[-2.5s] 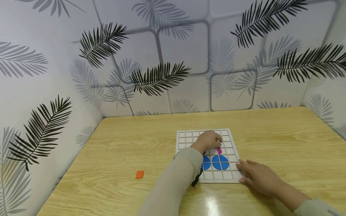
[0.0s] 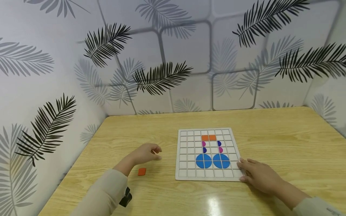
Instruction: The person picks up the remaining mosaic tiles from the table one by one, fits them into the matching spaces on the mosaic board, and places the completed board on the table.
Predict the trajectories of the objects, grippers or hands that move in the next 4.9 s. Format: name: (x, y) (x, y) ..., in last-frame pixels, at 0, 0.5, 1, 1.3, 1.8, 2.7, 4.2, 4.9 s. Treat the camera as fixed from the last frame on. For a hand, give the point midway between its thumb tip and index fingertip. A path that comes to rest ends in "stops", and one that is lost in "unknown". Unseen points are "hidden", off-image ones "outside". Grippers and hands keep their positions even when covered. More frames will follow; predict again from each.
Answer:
orange square mosaic tile: (142, 172) (142, 172) (144, 171) (146, 169) (149, 167) (177, 154) (213, 138) (220, 138)
left hand: (164, 150) (150, 162) (148, 165) (150, 165) (153, 162) (178, 148) (210, 133) (217, 133)

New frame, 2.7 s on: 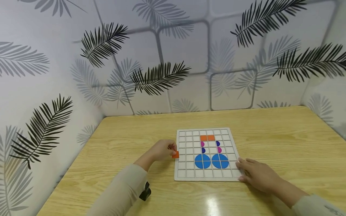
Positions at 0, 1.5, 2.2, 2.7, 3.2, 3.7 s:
orange square mosaic tile: (175, 154) (212, 138) (219, 138) stops
left hand: (176, 149) (209, 133) (215, 134) (215, 133) (215, 134) (214, 136)

